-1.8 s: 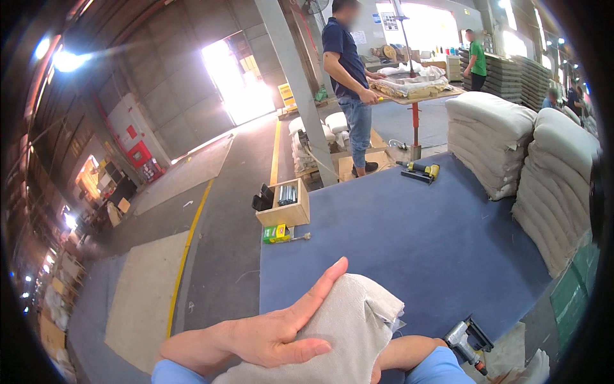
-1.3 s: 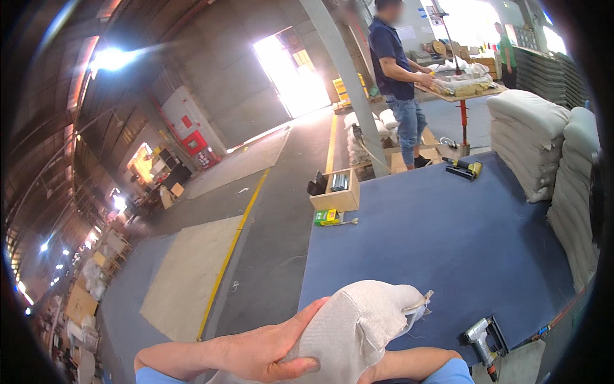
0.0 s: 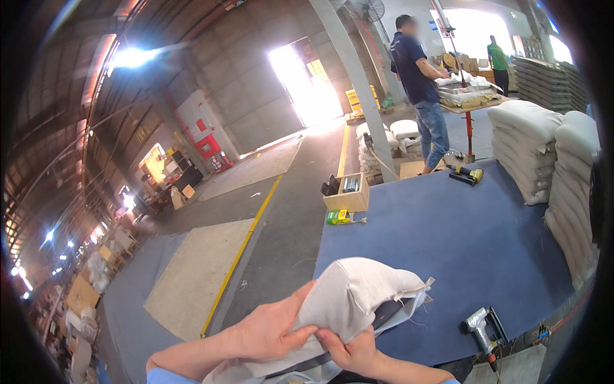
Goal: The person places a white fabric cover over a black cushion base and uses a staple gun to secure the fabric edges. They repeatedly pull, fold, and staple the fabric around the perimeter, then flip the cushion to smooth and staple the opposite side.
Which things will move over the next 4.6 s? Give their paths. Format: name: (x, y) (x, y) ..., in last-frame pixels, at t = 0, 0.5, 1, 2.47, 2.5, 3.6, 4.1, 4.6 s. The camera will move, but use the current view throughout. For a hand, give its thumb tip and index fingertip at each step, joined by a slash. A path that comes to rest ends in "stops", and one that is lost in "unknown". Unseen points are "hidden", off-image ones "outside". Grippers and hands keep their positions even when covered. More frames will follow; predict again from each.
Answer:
black cushion base with white fabric cover: (331, 322) (329, 308) (304, 305) (297, 307) (294, 307) (293, 309) (258, 271) (367, 277)
silver pneumatic staple gun: (485, 332) (484, 328) (473, 315) (333, 281) (347, 289) (475, 332) stops
left hand: (314, 329)/(310, 278) (280, 269)/(287, 245) (303, 261)/(306, 233) (307, 260)/(310, 229) (305, 260)/(307, 229) (221, 296)/(219, 275) (187, 305)/(174, 275) (356, 373)/(354, 340)
right hand: (319, 333)/(320, 323) (461, 326)/(468, 320) (470, 326)/(476, 312) (338, 296)/(342, 258) (345, 298)/(349, 260) (374, 316)/(378, 296) (360, 249)/(360, 249) (369, 214)/(363, 201)

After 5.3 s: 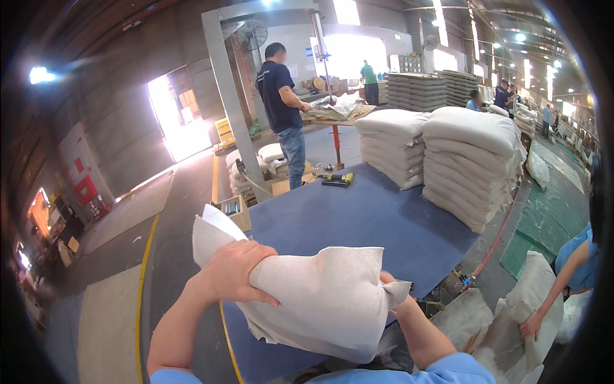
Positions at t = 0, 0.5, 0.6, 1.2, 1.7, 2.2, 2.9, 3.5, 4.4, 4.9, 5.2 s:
black cushion base with white fabric cover: (307, 293) (288, 287) (276, 285) (286, 309) (276, 314) (290, 314) (317, 312) (315, 307) (344, 299) (336, 297) (326, 295)
left hand: (275, 303)/(273, 259) (277, 314)/(244, 272) (272, 322)/(234, 279) (293, 312)/(270, 293) (271, 304)/(259, 300) (296, 336)/(284, 337) (311, 326)/(310, 302) (325, 281)/(317, 256) (347, 293)/(347, 281) (335, 306)/(350, 288) (322, 307)/(332, 292)
right hand: (364, 281)/(348, 276) (388, 271)/(359, 266) (375, 254)/(343, 255) (355, 252)/(348, 250) (327, 269)/(305, 246) (333, 324)/(329, 313) (318, 333)/(315, 330) (324, 329)/(321, 330) (354, 326)/(350, 320) (332, 343)/(333, 332) (300, 347)/(306, 336)

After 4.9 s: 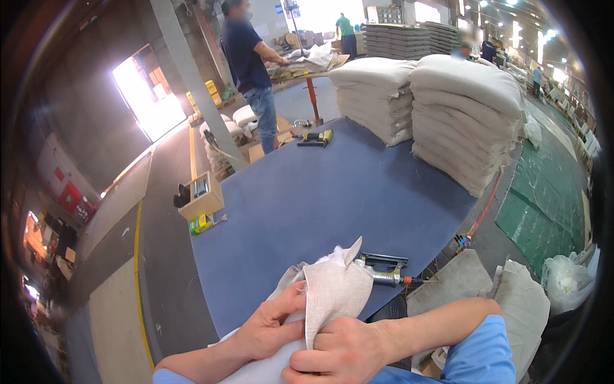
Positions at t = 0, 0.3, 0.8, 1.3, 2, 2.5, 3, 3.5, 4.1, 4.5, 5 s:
black cushion base with white fabric cover: (307, 322) (295, 316) (274, 319) (269, 327) (266, 332) (272, 332) (268, 338) (279, 324) (289, 290) (276, 326) (274, 326)
left hand: (310, 326)/(327, 303) (295, 325)/(304, 308) (270, 327)/(261, 315) (207, 303)/(261, 334) (257, 321)/(267, 324) (265, 338)/(282, 309) (249, 328)/(276, 318) (259, 320)/(284, 314) (259, 317)/(281, 312) (266, 308)/(283, 304) (262, 316)/(277, 318)
right hand: (304, 383)/(302, 375) outside/(270, 378) outside/(218, 372) (212, 369)/(219, 359) (220, 370)/(218, 368) (221, 378)/(219, 371) (318, 268)/(281, 273) (364, 280)/(337, 238) (232, 380)/(196, 318) (274, 274)/(269, 264) (319, 303)/(309, 300)

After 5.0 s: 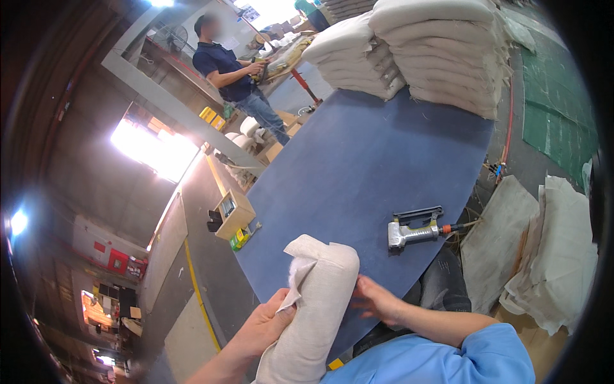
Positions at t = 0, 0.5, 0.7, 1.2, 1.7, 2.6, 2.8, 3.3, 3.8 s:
black cushion base with white fabric cover: (307, 312) (286, 288) (295, 292) (303, 281) (307, 273) (300, 277) (298, 280) (293, 291) (296, 296)
left hand: (292, 304)/(310, 304) (324, 270)/(323, 272) (331, 269)/(329, 271) (337, 276)/(334, 280) (338, 276)/(334, 281) (339, 273)/(336, 280) (340, 273)/(337, 280) (339, 267)/(338, 274) (341, 261)/(340, 270)
right hand: (356, 278)/(351, 278) (320, 250)/(305, 262) (345, 239)/(332, 252) (372, 217)/(360, 213) (368, 233)/(365, 228) (365, 232)/(366, 224) (361, 238)/(365, 230) (341, 279)/(347, 262) (417, 243)/(416, 232)

